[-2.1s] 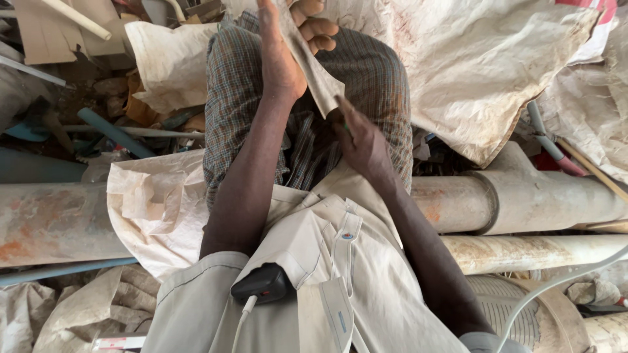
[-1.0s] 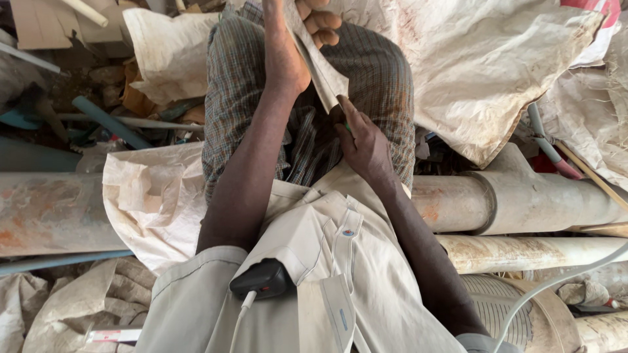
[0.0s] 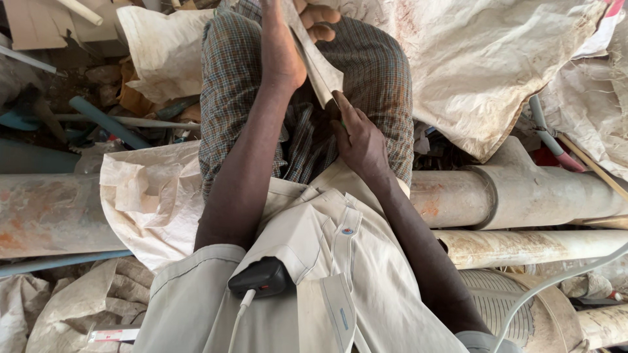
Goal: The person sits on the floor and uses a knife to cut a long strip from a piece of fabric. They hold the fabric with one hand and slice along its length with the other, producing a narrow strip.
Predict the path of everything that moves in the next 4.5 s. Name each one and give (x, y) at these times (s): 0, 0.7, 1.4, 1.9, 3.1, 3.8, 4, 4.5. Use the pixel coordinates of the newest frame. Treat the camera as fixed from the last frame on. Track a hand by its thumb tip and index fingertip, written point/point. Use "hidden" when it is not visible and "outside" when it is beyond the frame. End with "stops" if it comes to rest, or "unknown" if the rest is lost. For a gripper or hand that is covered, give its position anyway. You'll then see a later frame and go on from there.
long grey-white strip: (304, 41) (304, 44) (313, 47) (307, 47) (309, 51) (304, 50) (305, 54) (272, 8)
left hand: outside (268, 1)/(320, 1) (281, 0)/(329, 0) outside outside (269, 12)/outside (274, 17)/outside (259, 7)/outside
right hand: (337, 120)/(341, 88) (336, 119)/(340, 87) (338, 119)/(344, 85) (337, 116)/(343, 85) (336, 113)/(340, 82) (334, 117)/(336, 86) (334, 119)/(338, 88) (326, 130)/(332, 100)

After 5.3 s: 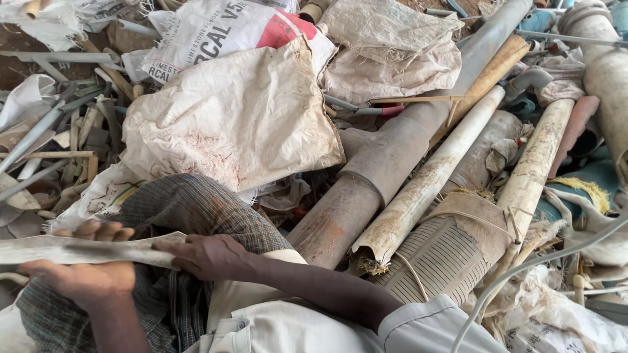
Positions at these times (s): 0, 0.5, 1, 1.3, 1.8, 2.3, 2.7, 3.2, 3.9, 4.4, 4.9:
long grey-white strip: (74, 251) (69, 245) (88, 215) (81, 218) (81, 217) (84, 216) (81, 217) (80, 218) (65, 228) (78, 224) (88, 221)
green-handled knife: hidden hidden hidden (151, 232) (161, 223) (158, 221) (165, 225) (169, 230) (162, 234) (162, 222) (159, 226)
left hand: (31, 273)/(73, 240) (31, 268)/(77, 235) (53, 230)/(92, 193) (41, 230)/(73, 191) (36, 239)/(74, 194) (36, 234)/(72, 189) (39, 233)/(73, 188) (29, 244)/(59, 194) outside/(31, 203) (13, 248)/(43, 196) (31, 236)/(60, 190)
right hand: (176, 269)/(157, 247) (171, 269)/(152, 247) (197, 246)/(169, 229) (188, 243)/(164, 221) (186, 238)/(166, 217) (186, 238)/(166, 215) (189, 237)/(171, 214) (188, 239)/(171, 218) stops

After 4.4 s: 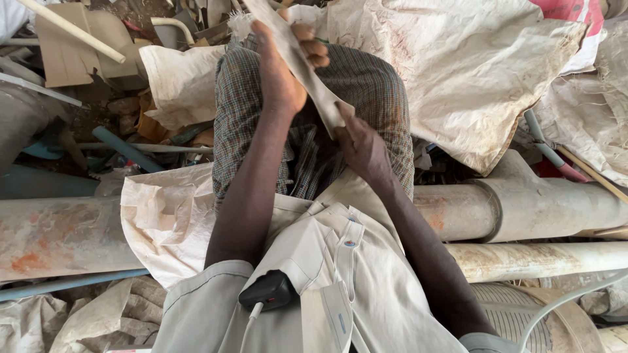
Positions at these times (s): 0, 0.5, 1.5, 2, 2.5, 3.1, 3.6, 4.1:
long grey-white strip: (291, 53) (295, 56) (293, 57) (298, 63) (294, 56) (306, 63) (300, 59) (308, 66)
left hand: (249, 33)/(287, 8) (262, 34)/(295, 13) (259, 34)/(291, 11) (264, 35)/(299, 26) (255, 38)/(293, 14) (263, 33)/(302, 11) (268, 35)/(309, 15) (271, 34)/(308, 18)

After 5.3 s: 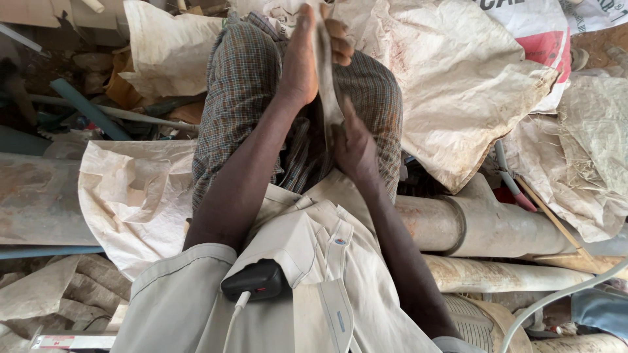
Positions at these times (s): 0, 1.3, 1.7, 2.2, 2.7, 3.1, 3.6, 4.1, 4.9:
long grey-white strip: (324, 57) (315, 48) (322, 59) (323, 59) (325, 63) (328, 62) (316, 41) (323, 54) (318, 52)
green-handled knife: (341, 106) (335, 105) (340, 104) (340, 96) (339, 97) (341, 103) (335, 98) (348, 89) (339, 99)
left hand: (296, 12)/(338, 26) (289, 15)/(321, 4) (297, 20)/(332, 12) (297, 18)/(329, 7) (299, 15)/(328, 5) (306, 21)/(337, 17) (286, 11)/(316, 4) (292, 15)/(327, 7) (293, 16)/(328, 2)

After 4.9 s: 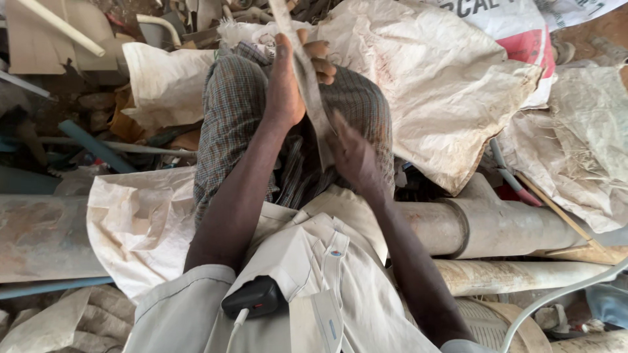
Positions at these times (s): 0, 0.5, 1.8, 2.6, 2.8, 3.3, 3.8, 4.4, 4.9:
left hand: (278, 45)/(311, 29) (275, 43)/(303, 24) (264, 42)/(293, 19) (271, 41)/(299, 29) (274, 38)/(307, 37) (273, 42)/(302, 25) (272, 41)/(304, 33) (269, 42)/(297, 26) (268, 41)/(301, 28)
right hand: (334, 136)/(338, 110) (331, 139)/(336, 112) (324, 141)/(328, 112) (328, 131)/(331, 103) (332, 132)/(335, 101) (328, 133)/(330, 103) (330, 131)/(333, 100) (326, 134)/(327, 103) (327, 134)/(329, 103)

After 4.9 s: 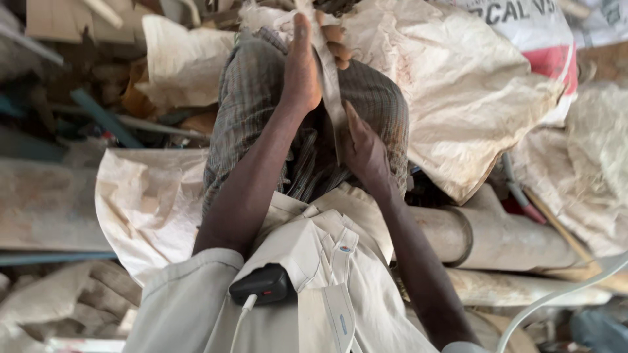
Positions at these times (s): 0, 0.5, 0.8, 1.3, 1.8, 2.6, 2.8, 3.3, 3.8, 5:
long grey-white strip: (327, 65) (319, 59) (322, 55) (316, 53) (324, 54) (325, 58) (329, 56) (331, 57) (324, 58) (337, 57)
green-handled knife: (342, 104) (342, 95) (342, 92) (334, 93) (341, 85) (341, 78) (341, 77) (341, 62) (334, 57) (347, 53)
left hand: (294, 30)/(328, 20) (294, 22)/(322, 17) (297, 24)/(324, 16) (291, 24)/(323, 20) (295, 29)/(331, 25) (300, 28)/(332, 17) (303, 27)/(329, 14) (307, 34)/(331, 18) (305, 34)/(326, 17) (320, 38)/(327, 28)
right hand: (344, 129)/(350, 99) (343, 121)/(348, 95) (341, 123)/(348, 94) (340, 119)/(345, 88) (340, 107)/(344, 79) (339, 107)/(348, 75) (340, 104)/(348, 69) (340, 96)/(347, 62) (337, 89)/(342, 55) (345, 85)/(350, 50)

